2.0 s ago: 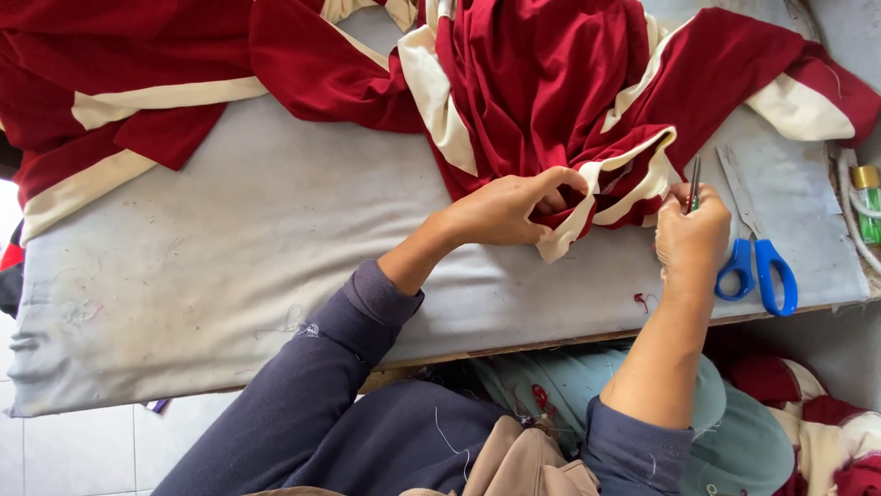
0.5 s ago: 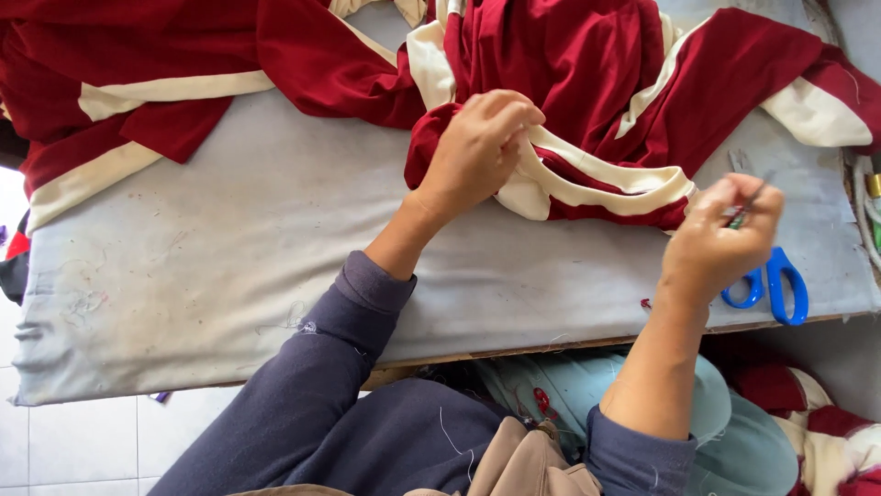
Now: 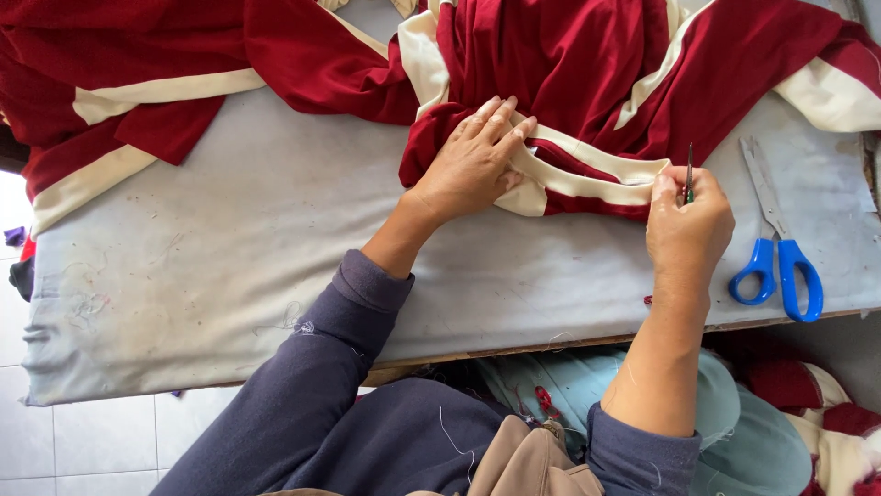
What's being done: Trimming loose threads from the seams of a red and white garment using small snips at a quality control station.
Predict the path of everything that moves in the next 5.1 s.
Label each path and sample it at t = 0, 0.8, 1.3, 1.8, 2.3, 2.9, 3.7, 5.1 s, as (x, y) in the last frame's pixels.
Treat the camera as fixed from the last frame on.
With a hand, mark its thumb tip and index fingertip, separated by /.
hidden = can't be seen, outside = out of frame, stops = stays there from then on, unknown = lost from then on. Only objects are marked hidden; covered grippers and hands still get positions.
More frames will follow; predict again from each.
red and green thread snips: (688, 182) (680, 184) (737, 187) (726, 186) (724, 185) (744, 189) (636, 203) (793, 198)
left hand: (519, 179)/(533, 123) (518, 180)/(534, 124) (503, 143)/(510, 98) (500, 132)/(494, 92) (499, 132)/(487, 94) (531, 135)/(538, 138) (563, 158)/(567, 163) (506, 100)/(515, 114)
right hand: (669, 178)/(666, 184) (663, 183)/(660, 183) (702, 188)/(695, 182) (694, 187)/(684, 184) (695, 185)/(684, 185) (706, 176)/(699, 167) (597, 185)/(599, 179) (834, 185)/(820, 184)

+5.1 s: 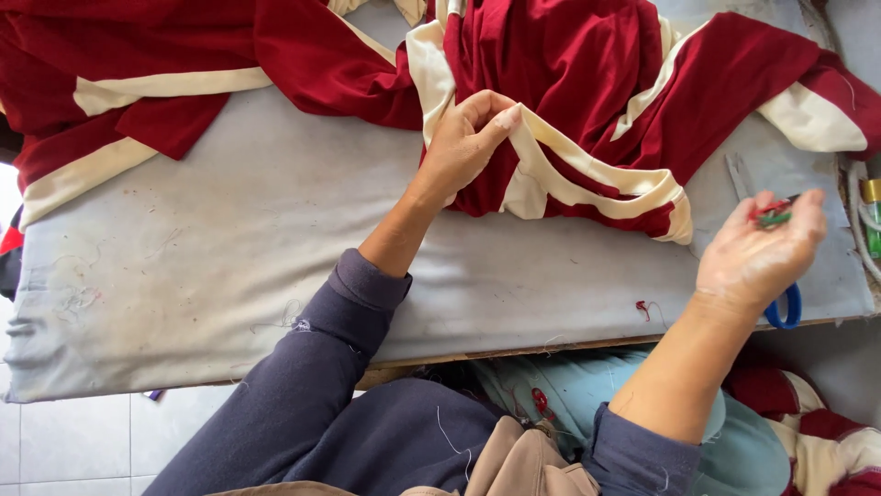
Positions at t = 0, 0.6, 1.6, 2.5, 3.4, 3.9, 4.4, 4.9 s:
red and white shirt: (578, 103) (573, 101) (571, 106) (578, 100) hidden hidden (434, 149) (451, 167)
red and green thread snips: (775, 211) (764, 160) stops
left hand: (516, 108)/(522, 121) (521, 111)/(523, 118) (507, 173)/(501, 156) (503, 131)/(502, 118) unknown
right hand: (815, 198)/(801, 198) (659, 192)/(677, 177) (673, 197)/(671, 192) (677, 196)/(674, 193) (668, 209)/(696, 200) (515, 284)/(626, 210) (654, 199)/(636, 179) (541, 199)/(532, 194)

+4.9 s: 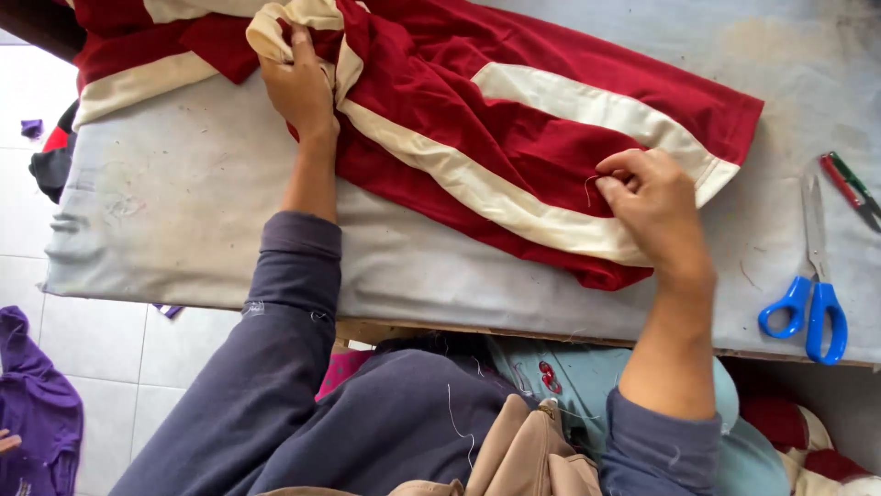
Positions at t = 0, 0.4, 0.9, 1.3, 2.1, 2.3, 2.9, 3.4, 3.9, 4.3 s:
red and white shirt: (502, 138) (501, 140) (502, 149) (506, 138) (297, 97) (92, 106) (88, 20) (145, 70) stops
left hand: (296, 34)/(294, 34) (299, 34)/(302, 38) (300, 41)/(287, 32) (296, 40)/(297, 45) (155, 1)/(159, 5) (171, 8)/(176, 10) outside (469, 19)/(473, 8) (508, 109)/(500, 112) (573, 361)/(568, 355)
right hand: (608, 180)/(600, 173) (793, 338)/(740, 365) (698, 232)/(687, 236) (661, 306)/(663, 323) (658, 314)/(639, 314) (656, 314)/(637, 314) (649, 303)/(632, 303) (644, 299)/(630, 300) (633, 311)/(621, 309) (680, 328)/(660, 328)

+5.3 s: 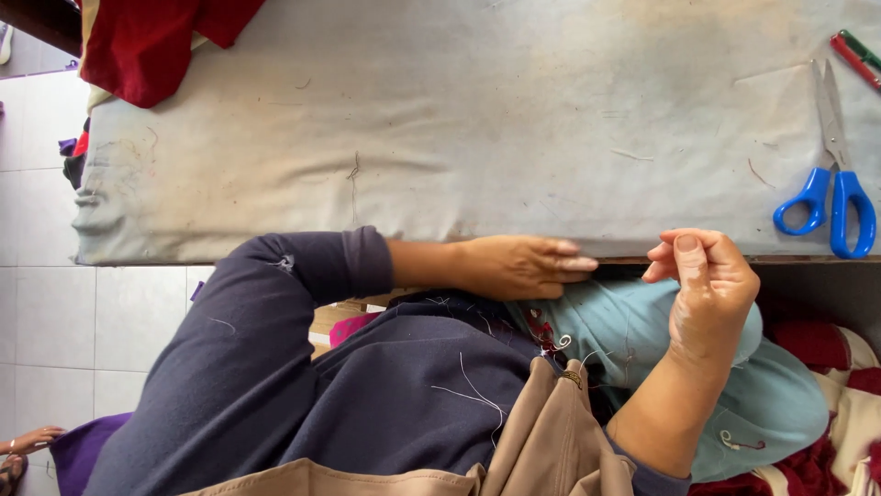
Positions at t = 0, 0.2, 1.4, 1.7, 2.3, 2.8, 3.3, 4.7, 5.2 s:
left hand: (546, 292)/(549, 284) (537, 316)/(523, 299) (591, 291)/(591, 277) (596, 258)/(601, 264) (610, 226)/(626, 188) (627, 179)/(653, 102) (615, 163)/(635, 113) (641, 147)/(665, 84) (648, 153)/(665, 79)
right hand: (683, 235)/(666, 240) (687, 240)/(668, 245) (685, 241)/(665, 245) (685, 243)/(664, 246) (679, 241)/(660, 244) (668, 181)/(667, 182) (630, 192)/(632, 222) (614, 177)/(617, 149) (566, 190)/(581, 167)

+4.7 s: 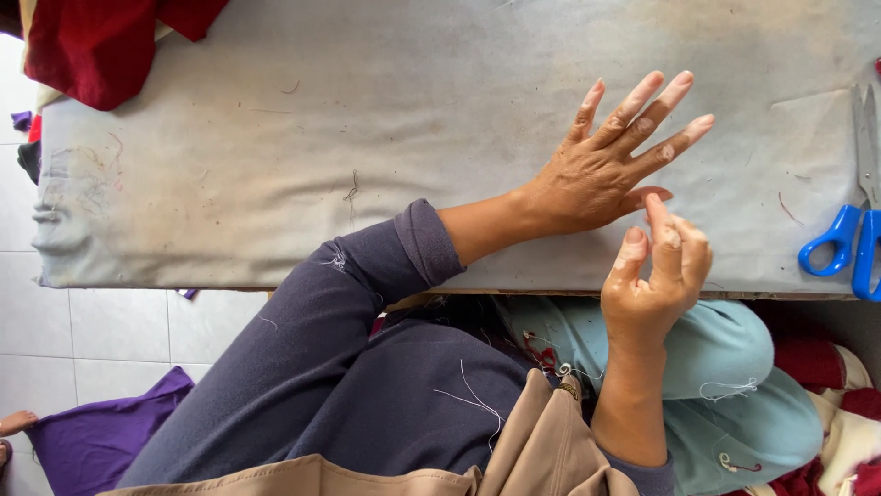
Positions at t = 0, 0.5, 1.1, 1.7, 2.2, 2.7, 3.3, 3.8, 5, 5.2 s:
inside-out red and white shirt: (840, 406) (840, 406) (840, 406) (840, 406) (840, 406) (840, 406) (840, 406) (840, 406) outside outside
left hand: (668, 182)/(706, 123) (685, 205)/(708, 120) (684, 204)/(707, 126) (675, 242)/(704, 173) (679, 226)/(708, 175) (668, 216)/(703, 176) (680, 229)/(708, 178) (677, 275)/(721, 259) (664, 283)/(717, 247) (665, 280)/(717, 246)
right hand: (645, 229)/(651, 199) (590, 237)/(606, 208) (575, 241)/(603, 200) (585, 249)/(608, 199) (562, 264)/(578, 213) (607, 244)/(620, 207) (565, 263)/(582, 216) (636, 263)/(617, 232) outside outside

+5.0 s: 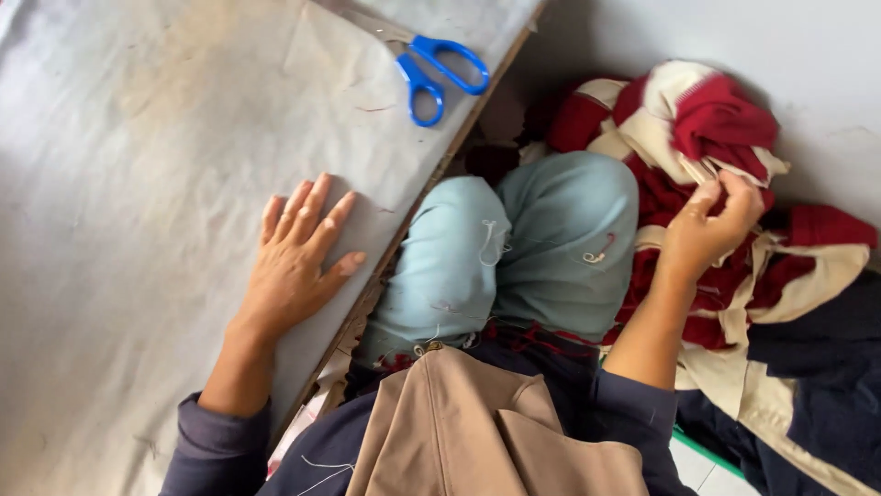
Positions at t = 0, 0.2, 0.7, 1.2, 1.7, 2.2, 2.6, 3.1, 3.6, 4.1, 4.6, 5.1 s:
blue-handled scissors: (406, 50) (406, 50) (406, 50) (375, 45) outside stops
inside-out red and white shirt: (702, 127) (698, 125) (689, 133) (698, 131) (698, 131) (698, 131) (698, 131) (686, 139) (797, 108) (357, 131) (319, 123) (322, 124)
left hand: (360, 256)/(352, 199) (357, 255)/(350, 199) (352, 256)/(345, 202) (349, 259)/(339, 206) (346, 262)/(337, 208) (349, 262)/(341, 207) (351, 263)/(346, 209) (355, 265)/(345, 207) (355, 264)/(343, 207) (209, 220)/(247, 183) (190, 207)/(227, 183) (211, 212)/(237, 198)
right hand: (717, 185)/(722, 173) (692, 167)/(728, 152) (737, 133)/(741, 133) (379, 123)/(366, 82) outside (395, 112)/(396, 59) (625, 89)/(679, 42) (707, 111)/(709, 112) outside (417, 16)/outside (350, 151)/(347, 131) (307, 160)/(321, 159)

